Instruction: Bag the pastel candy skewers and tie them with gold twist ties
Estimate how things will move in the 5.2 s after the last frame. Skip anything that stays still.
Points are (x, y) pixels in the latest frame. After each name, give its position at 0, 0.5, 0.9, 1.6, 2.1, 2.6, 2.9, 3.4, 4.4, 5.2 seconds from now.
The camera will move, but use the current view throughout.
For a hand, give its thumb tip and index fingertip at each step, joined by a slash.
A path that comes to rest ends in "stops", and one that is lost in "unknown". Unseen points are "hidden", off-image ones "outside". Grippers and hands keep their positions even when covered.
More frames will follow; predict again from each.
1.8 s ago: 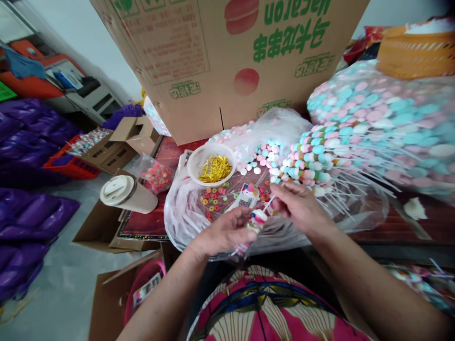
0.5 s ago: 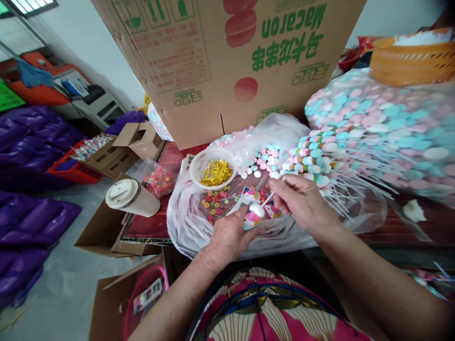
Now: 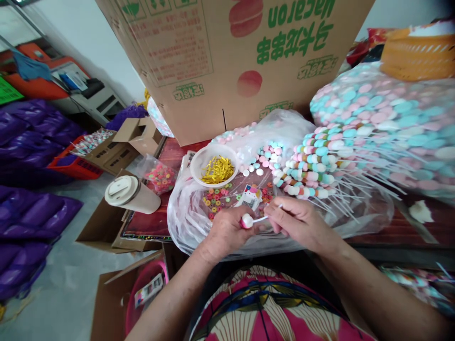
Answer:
pastel candy skewer: (246, 222) (257, 227) (258, 228) (260, 219) (258, 220) (258, 227) (261, 223) (253, 226) (252, 232) (244, 219)
clear printed candy bag: (242, 224) (249, 233) (251, 235) (254, 225) (254, 226) (251, 235) (257, 230) (249, 232) (249, 235) (243, 221)
left hand: (262, 226)/(256, 221) (267, 240)/(270, 230) (261, 220)/(262, 226) (253, 221)/(259, 220) (252, 217)/(252, 219) (254, 219)/(254, 220) (255, 221)/(256, 224) (251, 217)/(262, 215) (257, 216)/(257, 214) (251, 223)/(249, 220)
right hand: (265, 208)/(278, 229) (288, 198)/(285, 209) (286, 192)/(286, 203) (278, 189)/(279, 204) (278, 187)/(279, 200) (280, 188)/(282, 201) (272, 195)/(277, 214) (272, 190)/(277, 211) (266, 197)/(270, 212) (276, 197)/(275, 203)

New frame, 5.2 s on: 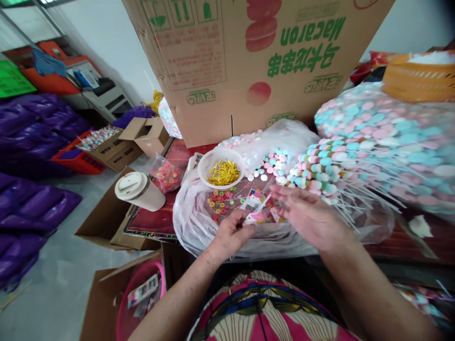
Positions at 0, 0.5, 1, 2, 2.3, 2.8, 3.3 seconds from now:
pastel candy skewer: (250, 221) (245, 230) (234, 246) (196, 218) (196, 213) (216, 204) (231, 209)
clear printed candy bag: (249, 223) (244, 232) (233, 249) (196, 222) (196, 216) (216, 207) (231, 212)
gold twist tie: hidden hidden hidden hidden (223, 169) (221, 187) (230, 195)
left hand: (257, 225)/(254, 223) (247, 219)/(248, 224) (250, 227)/(248, 237) (198, 209)/(201, 212) (197, 200)/(202, 206) (214, 182)/(219, 185) (234, 199)/(237, 207)
right hand: (284, 200)/(282, 206) (276, 198)/(274, 194) (247, 214)/(247, 223) (206, 181)/(208, 180) (221, 170)/(222, 173) (226, 189)/(226, 192) (235, 195)/(219, 180)

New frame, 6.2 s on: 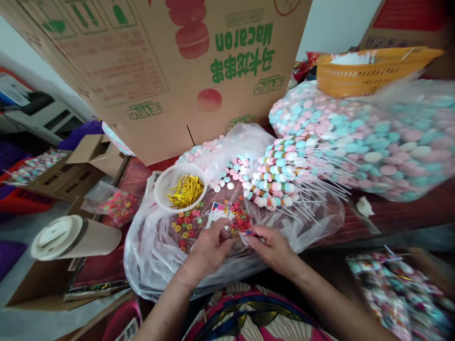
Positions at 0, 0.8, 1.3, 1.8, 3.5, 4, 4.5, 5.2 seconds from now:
pastel candy skewer: hidden hidden hidden (283, 216) (253, 248) (245, 238) (244, 240) (254, 253)
clear printed candy bag: (240, 235) (253, 238) (238, 228) (229, 230) (239, 257) (227, 248) (227, 243) (238, 269)
left hand: (234, 240)/(235, 234) (248, 244)/(237, 252) (230, 236)/(231, 244) (216, 240)/(223, 238) (269, 276)/(261, 221) (227, 286)/(226, 265) (227, 261)/(218, 244) (253, 328)/(238, 297)
right hand: (245, 237)/(246, 245) (257, 242)/(259, 245) (294, 204)/(291, 208) (312, 217)/(300, 210) (272, 237)/(261, 240) (282, 225)/(267, 224) (280, 236)/(271, 240) (291, 229)/(268, 228)

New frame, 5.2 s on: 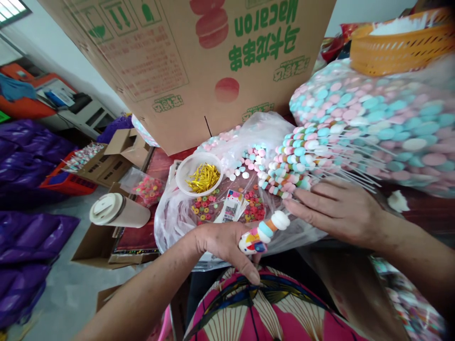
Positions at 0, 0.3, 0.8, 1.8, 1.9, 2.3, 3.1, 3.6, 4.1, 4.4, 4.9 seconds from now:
pastel candy skewer: (265, 230) (258, 225) (257, 227) (250, 238) (249, 236) (243, 219) (218, 253) (192, 221) (176, 226) (176, 218) (183, 196)
clear printed candy bag: (250, 242) (245, 227) (250, 228) (246, 242) (245, 240) (241, 222) (216, 255) (192, 223) (175, 229) (176, 221) (183, 199)
gold twist tie: hidden hidden hidden hidden hidden hidden hidden hidden hidden (195, 174) (184, 175)
left hand: (262, 288)/(250, 265) (255, 242)/(245, 229) (263, 241)/(247, 222) (256, 227)/(253, 241) (254, 223)/(250, 237) (241, 214)/(240, 226) (229, 233)/(231, 245) (191, 227)/(199, 225) (175, 213)/(183, 217) (175, 201)/(180, 205) (177, 176)/(180, 179)
right hand: (304, 212)/(281, 209) (301, 220)/(280, 220) (295, 224)/(274, 222) (274, 216)/(262, 219) (266, 219)/(248, 214) (251, 224)/(248, 206) (233, 230)/(225, 229) (197, 197)/(204, 205) (206, 174)/(206, 178) (196, 178)/(200, 179) (186, 182)/(189, 183)

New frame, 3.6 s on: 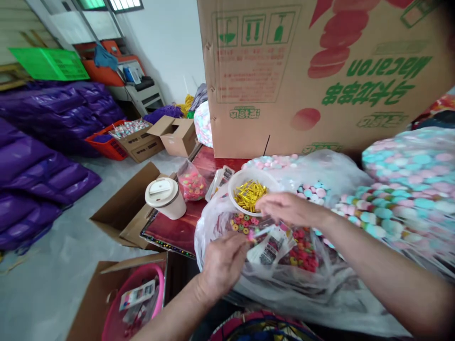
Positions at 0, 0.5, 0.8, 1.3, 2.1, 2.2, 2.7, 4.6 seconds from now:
pastel candy skewer: (249, 240) (228, 237) (233, 229) (244, 207) (265, 235) (269, 233) (275, 254) hidden
clear printed candy bag: (248, 242) (227, 240) (233, 233) (244, 211) (264, 239) (268, 236) (274, 258) hidden
gold twist tie: hidden hidden (255, 188) (249, 185) (271, 211) (275, 212) (282, 229) hidden
left hand: (249, 247)/(254, 246) (233, 223)/(235, 229) (239, 210)/(238, 215) (250, 185)/(248, 189) (273, 216)/(273, 220) (274, 218)/(274, 225) (288, 236)/(281, 242) (281, 228)/(278, 229)
right hand: (258, 215)/(261, 225) (262, 191)/(262, 195) (255, 192)/(260, 195) (249, 193)/(251, 196) (276, 219)/(270, 195) (276, 220)/(271, 196) (285, 236)/(278, 237) outside

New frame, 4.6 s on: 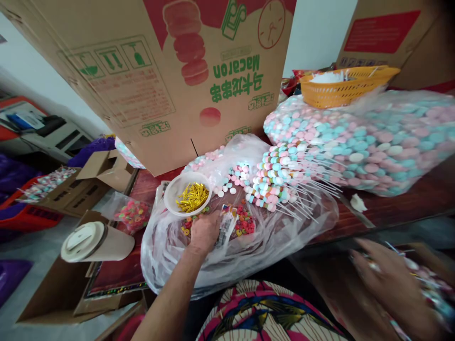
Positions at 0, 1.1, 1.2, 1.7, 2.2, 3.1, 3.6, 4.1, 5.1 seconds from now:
pastel candy skewer: hidden hidden hidden (267, 206) (266, 215) (255, 234) (254, 235) (244, 233) (246, 230)
clear printed candy bag: (225, 224) (233, 212) (232, 212) (229, 216) (230, 220) (241, 241) (244, 236) (233, 235) (244, 231)
left hand: (219, 218)/(221, 219) (231, 218)/(233, 225) (227, 217)/(230, 222) (217, 223)/(225, 224) (219, 223)/(222, 232) (255, 264)/(246, 257) (254, 243)/(245, 233) (236, 254)/(234, 216) (251, 241)/(240, 230)
right hand: (329, 242)/(324, 233) (277, 196)/(281, 207) (288, 200)/(289, 205) (306, 209)/(296, 203) (314, 216)/(294, 214) (293, 218)/(275, 221) (289, 230)/(283, 239) (271, 228)/(264, 233) (261, 232)/(263, 241)

